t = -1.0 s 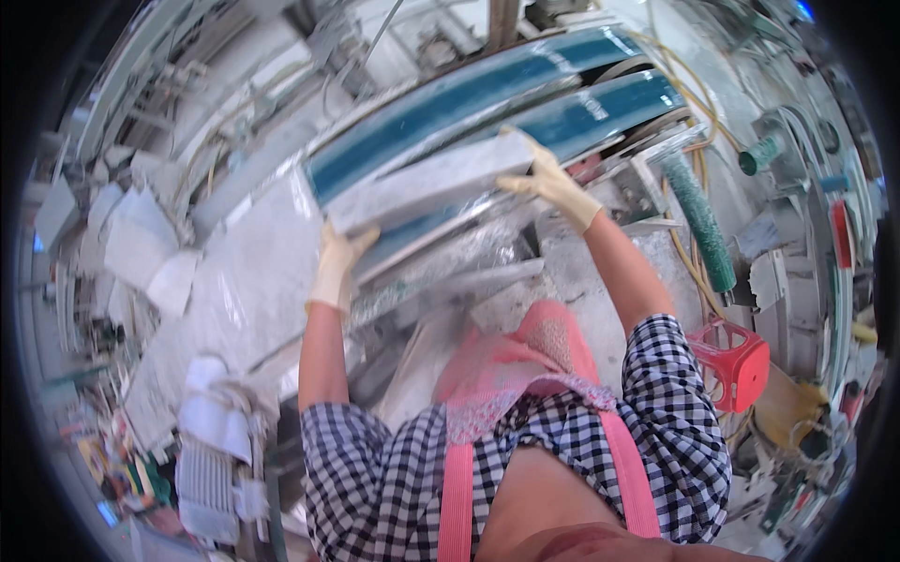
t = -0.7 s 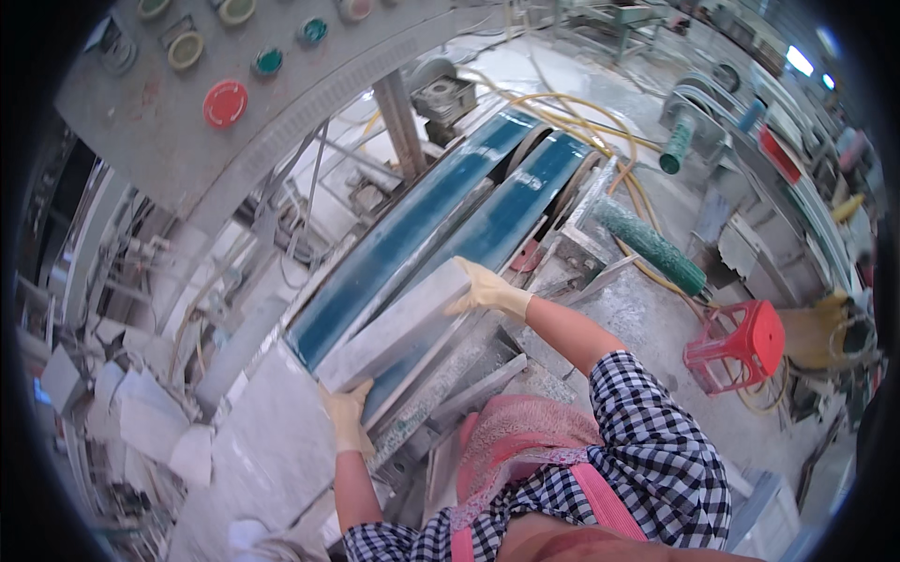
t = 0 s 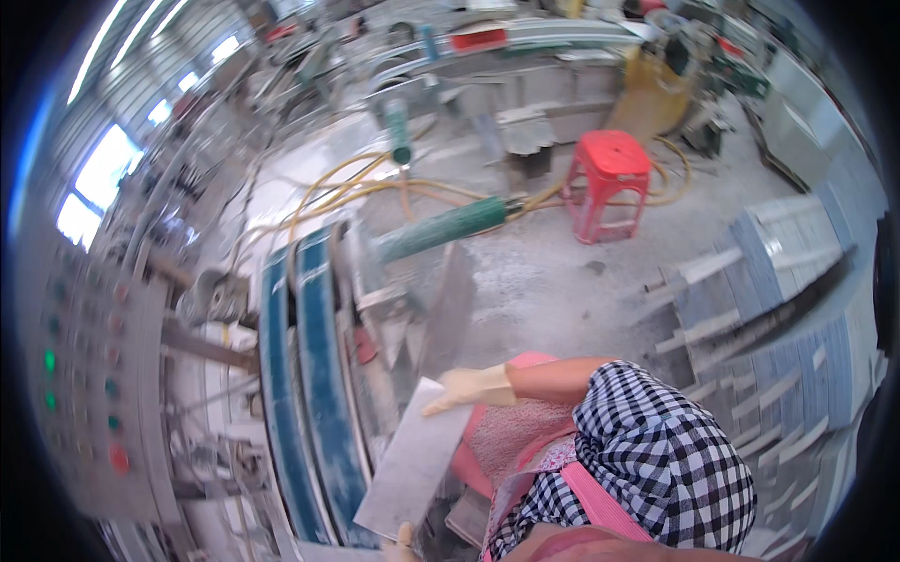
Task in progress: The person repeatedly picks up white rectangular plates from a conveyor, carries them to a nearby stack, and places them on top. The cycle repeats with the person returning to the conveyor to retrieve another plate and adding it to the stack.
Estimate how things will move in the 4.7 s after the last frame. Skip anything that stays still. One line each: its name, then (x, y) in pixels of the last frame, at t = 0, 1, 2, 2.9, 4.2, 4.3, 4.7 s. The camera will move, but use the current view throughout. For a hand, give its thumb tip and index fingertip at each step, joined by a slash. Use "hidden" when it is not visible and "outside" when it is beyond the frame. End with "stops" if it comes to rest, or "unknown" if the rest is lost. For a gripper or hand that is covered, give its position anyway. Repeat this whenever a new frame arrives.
white rectangular stone plate: (415, 458) (657, 232) (720, 168) (773, 178) (798, 198) stops
left hand: (415, 519)/(390, 506) (616, 209)/(611, 209) (693, 147)/(694, 151) (751, 158)/(749, 163) (775, 189)/(779, 189) (774, 189)/(776, 187) (778, 178)/(772, 187)
right hand: (426, 417)/(436, 404) (697, 265)/(692, 275) (748, 195)/(745, 212) (790, 195)/(794, 211) (822, 218)/(818, 231) stops

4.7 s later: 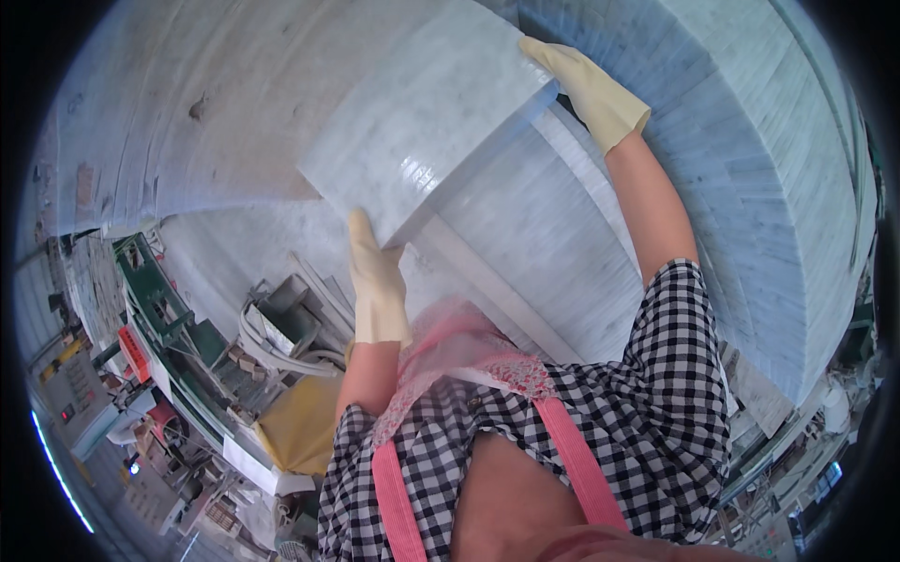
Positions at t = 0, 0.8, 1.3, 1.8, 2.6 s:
white rectangular stone plate: (426, 119) (421, 53) stops
left hand: (349, 208)/(366, 200) (388, 233)/(377, 219) (369, 238)/(355, 213) (377, 246)/(374, 248) (456, 204)/(449, 201)
right hand: (530, 44)/(518, 48) (500, 77)/(495, 79) (612, 64)/(597, 46) (606, 371)/(592, 368) (524, 399)/(532, 392)

